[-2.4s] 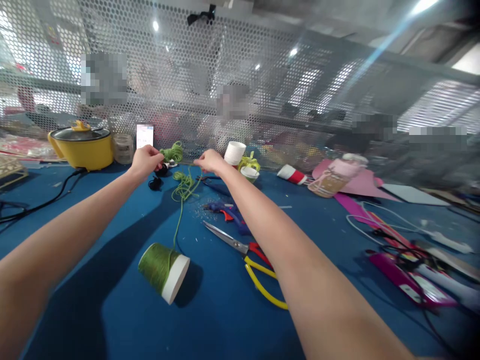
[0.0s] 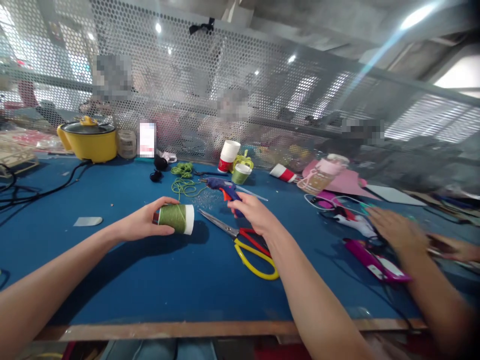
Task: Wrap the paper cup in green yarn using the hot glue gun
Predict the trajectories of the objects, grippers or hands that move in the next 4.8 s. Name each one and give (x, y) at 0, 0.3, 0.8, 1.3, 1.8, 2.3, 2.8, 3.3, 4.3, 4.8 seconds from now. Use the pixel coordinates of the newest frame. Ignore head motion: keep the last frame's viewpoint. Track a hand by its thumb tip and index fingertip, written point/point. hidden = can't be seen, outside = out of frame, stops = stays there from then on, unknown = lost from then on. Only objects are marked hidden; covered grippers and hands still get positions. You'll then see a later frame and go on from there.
paper cup wrapped in green yarn: (176, 218) (178, 217) (172, 207) (171, 208) (173, 209) (175, 212) (175, 211) (174, 209) (173, 205) (175, 210)
blue hot glue gun: (226, 189) (227, 194) (219, 206) (217, 212) (218, 210) stops
left hand: (174, 230)/(180, 205) (178, 226)/(180, 204) (174, 212)/(171, 195) (173, 204)/(171, 196) (174, 210)/(172, 197) (174, 218)/(176, 198) (175, 220)/(180, 199) (174, 217)/(176, 196) (173, 211)/(172, 193) (174, 218)/(177, 197)
right hand: (228, 203)/(225, 203) (222, 200)/(224, 204) (210, 216)/(215, 225) (211, 219)/(214, 225) (212, 215)/(213, 221) (213, 215)/(217, 225) (213, 214)/(218, 225) (212, 215)/(218, 226) (212, 216)/(219, 230) (212, 215)/(215, 225)

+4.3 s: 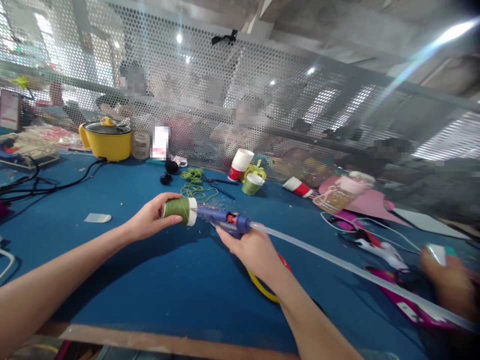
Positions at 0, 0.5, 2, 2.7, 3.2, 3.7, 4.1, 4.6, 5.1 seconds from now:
paper cup wrapped in green yarn: (181, 210) (183, 215) (183, 216) (180, 212) (178, 209) (190, 229) (194, 236) (186, 240) (187, 242)
blue hot glue gun: (227, 221) (228, 218) (227, 218) (240, 197) (234, 214) (248, 222) stops
left hand: (180, 217)/(181, 198) (182, 223)/(186, 202) (182, 226)/(187, 204) (179, 221)/(183, 198) (178, 219)/(179, 194) (182, 240)/(197, 209) (186, 248)/(195, 219) (190, 234)/(188, 230) (188, 238)/(191, 229)
right hand: (221, 226)/(228, 242) (221, 225)/(224, 236) (220, 225)/(223, 235) (233, 203)/(236, 208) (235, 214)/(245, 224) (198, 201)/(198, 221) (206, 202)/(204, 208) (225, 188)/(221, 198) (206, 204)/(200, 211)

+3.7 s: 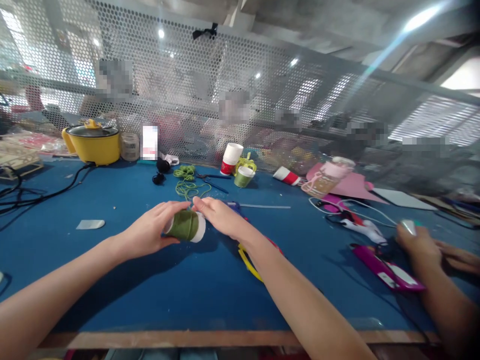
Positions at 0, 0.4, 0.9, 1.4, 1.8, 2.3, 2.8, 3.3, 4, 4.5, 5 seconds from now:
paper cup wrapped in green yarn: (185, 226) (189, 232) (182, 237) (183, 239) (173, 226) (176, 231) (178, 235) (183, 233) (185, 230) (186, 228) (183, 226)
left hand: (178, 237)/(191, 206) (183, 244)/(189, 216) (185, 231)/(184, 227) (183, 235)/(186, 226) (174, 219)/(178, 215) (177, 223)/(177, 222) (181, 227)/(178, 226) (181, 237)/(183, 219) (182, 241)/(184, 216) (182, 241)/(185, 213) (184, 237)/(186, 206)
right hand: (191, 198)/(193, 218) (198, 198)/(197, 204) (216, 183)/(213, 193) (200, 200)/(194, 207) (198, 203)/(198, 236) (191, 208)/(189, 212) (196, 202)/(198, 211) (195, 203)/(197, 212) (193, 206)/(198, 216) (195, 205)/(198, 215) (192, 208)/(193, 216)

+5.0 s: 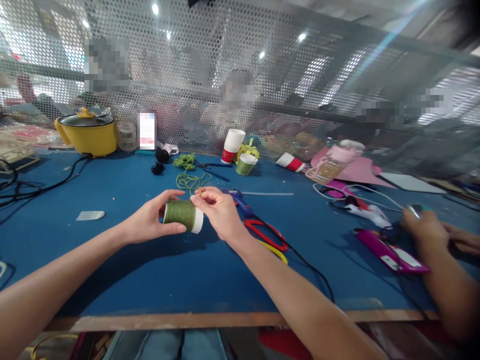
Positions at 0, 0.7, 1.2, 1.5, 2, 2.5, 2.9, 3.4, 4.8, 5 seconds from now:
paper cup wrapped in green yarn: (184, 215) (183, 219) (182, 219) (180, 218) (179, 219) (187, 231) (186, 229) (181, 217) (173, 207) (173, 207)
blue hot glue gun: (239, 200) (239, 200) (239, 200) (239, 200) (239, 200) (239, 200) (239, 200) (231, 196) (217, 208) (218, 207)
left hand: (185, 226)/(186, 196) (187, 229)/(186, 206) (187, 231)/(186, 205) (188, 222)/(184, 205) (186, 221)/(184, 207) (190, 237)/(193, 217) (189, 232)/(190, 192) (184, 221)/(181, 181) (176, 212)/(173, 175) (177, 214)/(172, 175)
right hand: (192, 196)/(194, 205) (188, 200)/(188, 204) (188, 201)/(187, 205) (185, 204)/(185, 209) (183, 205)/(182, 210) (178, 188)/(181, 193) (193, 166)/(198, 179) (236, 206)/(237, 203) (217, 218)/(219, 222) (218, 216)/(220, 222)

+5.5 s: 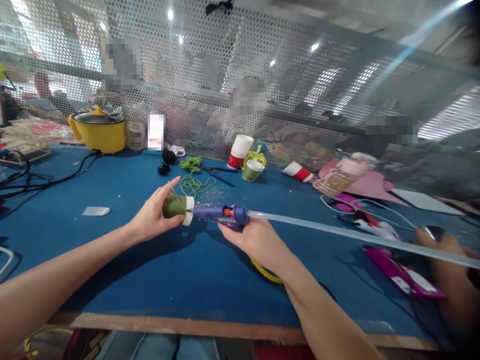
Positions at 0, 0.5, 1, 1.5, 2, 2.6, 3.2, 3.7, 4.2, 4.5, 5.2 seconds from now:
blue hot glue gun: (224, 215) (230, 209) (231, 207) (231, 210) (230, 211) (226, 216) (228, 214) (231, 210) (229, 207) (228, 210) (224, 218)
left hand: (180, 215)/(180, 177) (182, 220)/(187, 180) (184, 222)/(191, 184) (182, 220)/(188, 181) (182, 220)/(188, 181) (181, 218)/(184, 180) (180, 218)/(186, 180) (182, 222)/(190, 183) (182, 223)/(192, 184) (182, 221)/(188, 182) (181, 217)/(183, 181)

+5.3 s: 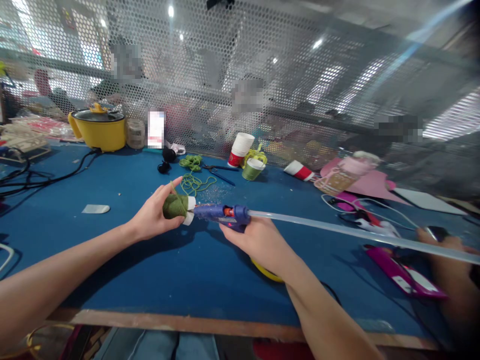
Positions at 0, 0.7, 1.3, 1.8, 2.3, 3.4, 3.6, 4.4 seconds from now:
paper cup wrapped in green yarn: (179, 208) (183, 213) (180, 208) (182, 213) (187, 220) (190, 221) stops
blue hot glue gun: (225, 215) (232, 202) (243, 194) (252, 206) stops
left hand: (181, 216)/(184, 180) (182, 221)/(191, 181) (181, 217)/(184, 177) (184, 222)/(189, 183) (188, 230)/(195, 193) (190, 234)/(201, 194) (190, 232)/(202, 194) (194, 236)/(196, 189)
right hand: (225, 223)/(227, 231) (224, 212)/(228, 220) (241, 195)/(248, 207) (187, 210)/(188, 199) (195, 200)/(201, 207) (197, 198)/(206, 207) (198, 198)/(207, 204) (198, 198)/(205, 202)

